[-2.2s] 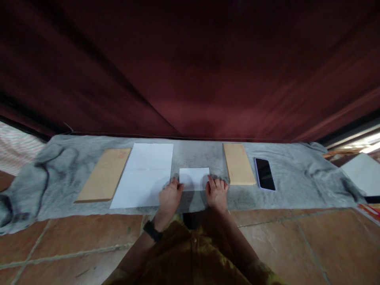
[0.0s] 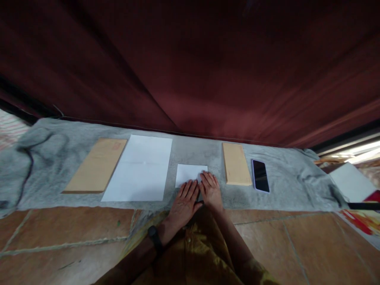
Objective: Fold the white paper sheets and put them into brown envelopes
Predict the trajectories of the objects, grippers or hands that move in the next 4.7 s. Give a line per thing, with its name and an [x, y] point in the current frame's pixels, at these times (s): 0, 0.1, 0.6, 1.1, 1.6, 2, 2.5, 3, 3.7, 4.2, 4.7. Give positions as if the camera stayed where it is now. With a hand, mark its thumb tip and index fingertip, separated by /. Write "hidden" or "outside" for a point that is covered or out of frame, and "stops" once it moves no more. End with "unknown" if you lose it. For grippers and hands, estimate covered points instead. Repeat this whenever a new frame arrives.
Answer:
left hand: [201, 203]/[200, 187] [201, 203]/[200, 187] [201, 203]/[200, 187] [201, 204]/[200, 187] [194, 203]/[193, 187] [188, 203]/[182, 186] [188, 187]/[183, 172] [192, 183]/[189, 171] [198, 204]/[199, 187] stops
right hand: [202, 184]/[199, 175] [202, 183]/[200, 173] [204, 179]/[202, 169] [203, 191]/[198, 182] [203, 192]/[198, 184] [203, 193]/[198, 184] [203, 193]/[198, 185] [203, 191]/[198, 184] [203, 191]/[198, 183] [203, 191]/[199, 183] [202, 194]/[198, 185]

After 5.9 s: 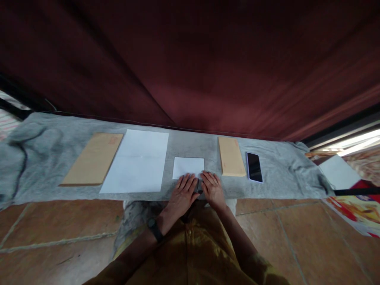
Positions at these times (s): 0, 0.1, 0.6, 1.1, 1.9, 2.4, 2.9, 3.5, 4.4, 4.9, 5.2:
left hand: [198, 194]/[198, 181] [199, 194]/[199, 180] [200, 192]/[200, 180] [203, 190]/[203, 178] [185, 191]/[183, 177] [196, 182]/[198, 171] [191, 174]/[189, 163] [197, 185]/[199, 175] [192, 193]/[191, 179] [187, 192]/[183, 178] [196, 193]/[195, 179]
right hand: [203, 184]/[200, 176] [203, 183]/[199, 174] [203, 174]/[198, 166] [207, 175]/[198, 167] [200, 176]/[198, 166] [199, 177]/[198, 166] [199, 177]/[198, 166] [202, 175]/[198, 166] stops

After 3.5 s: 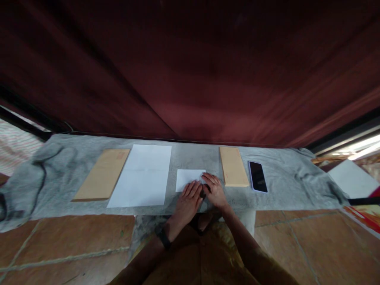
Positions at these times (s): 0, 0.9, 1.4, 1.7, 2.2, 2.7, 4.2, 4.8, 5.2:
folded white paper: [191, 178] [191, 179] [192, 180] [191, 180] [192, 181] [198, 179] [201, 183] stops
left hand: [200, 197]/[202, 186] [195, 206]/[194, 191] [191, 205]/[186, 190] [199, 205]/[198, 191] [201, 206]/[200, 192] [197, 202]/[196, 186] [190, 186]/[185, 175] [193, 192]/[195, 184] [206, 207]/[205, 193]
right hand: [205, 186]/[201, 178] [206, 187]/[201, 177] [205, 187]/[201, 177] [206, 184]/[201, 176] [202, 174]/[199, 170] [209, 173]/[209, 177] [215, 186]/[214, 183] stops

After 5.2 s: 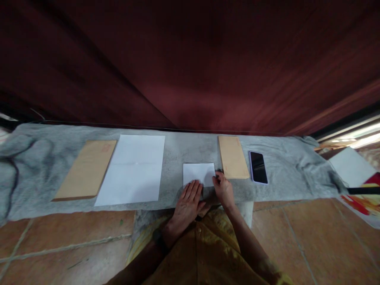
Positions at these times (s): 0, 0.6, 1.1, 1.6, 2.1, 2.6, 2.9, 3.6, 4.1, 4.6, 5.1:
left hand: [203, 201]/[202, 186] [201, 203]/[200, 185] [194, 204]/[190, 186] [199, 184]/[194, 169] [196, 182]/[188, 169] [195, 182]/[189, 168] [196, 182]/[189, 168] [182, 186]/[184, 172] [196, 196]/[191, 181] [142, 179]/[131, 167] [90, 181]/[64, 180]
right hand: [215, 178]/[214, 173] [205, 197]/[200, 186] [209, 196]/[205, 184] [209, 195]/[206, 184] [208, 195]/[206, 183] [202, 189]/[201, 177] [207, 183]/[206, 172] [208, 183]/[206, 172] [208, 185]/[206, 173] stops

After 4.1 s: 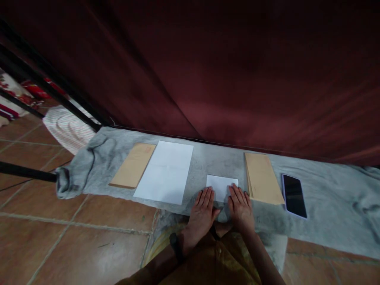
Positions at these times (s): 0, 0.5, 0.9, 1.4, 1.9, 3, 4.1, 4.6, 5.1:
brown envelope: [134, 165] [134, 165] [136, 163] [133, 163] [109, 153] [168, 178] [173, 175] [174, 176] [177, 175]
left hand: [218, 209]/[215, 193] [172, 181]/[166, 168] [135, 174]/[119, 170] [125, 168]/[119, 171] [107, 165]/[100, 164] [185, 186]/[178, 182] [186, 186]/[180, 187] [184, 189]/[178, 192] [186, 196]/[183, 195]

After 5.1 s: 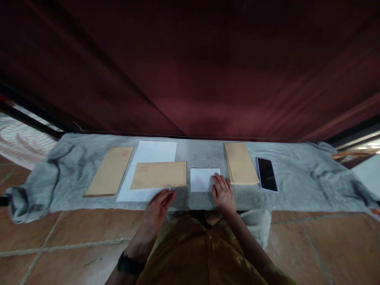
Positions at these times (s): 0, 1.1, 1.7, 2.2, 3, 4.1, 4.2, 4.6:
left hand: [169, 193]/[166, 192] [205, 199]/[208, 187] [204, 207]/[202, 190] [204, 208]/[202, 192] [199, 207]/[201, 192] [201, 207]/[201, 191] [203, 207]/[202, 190] [200, 208]/[197, 191]
right hand: [214, 188]/[212, 177] [214, 187]/[212, 177] [215, 188]/[212, 177] [199, 185]/[192, 178] [206, 198]/[199, 189] [221, 200]/[214, 190] stops

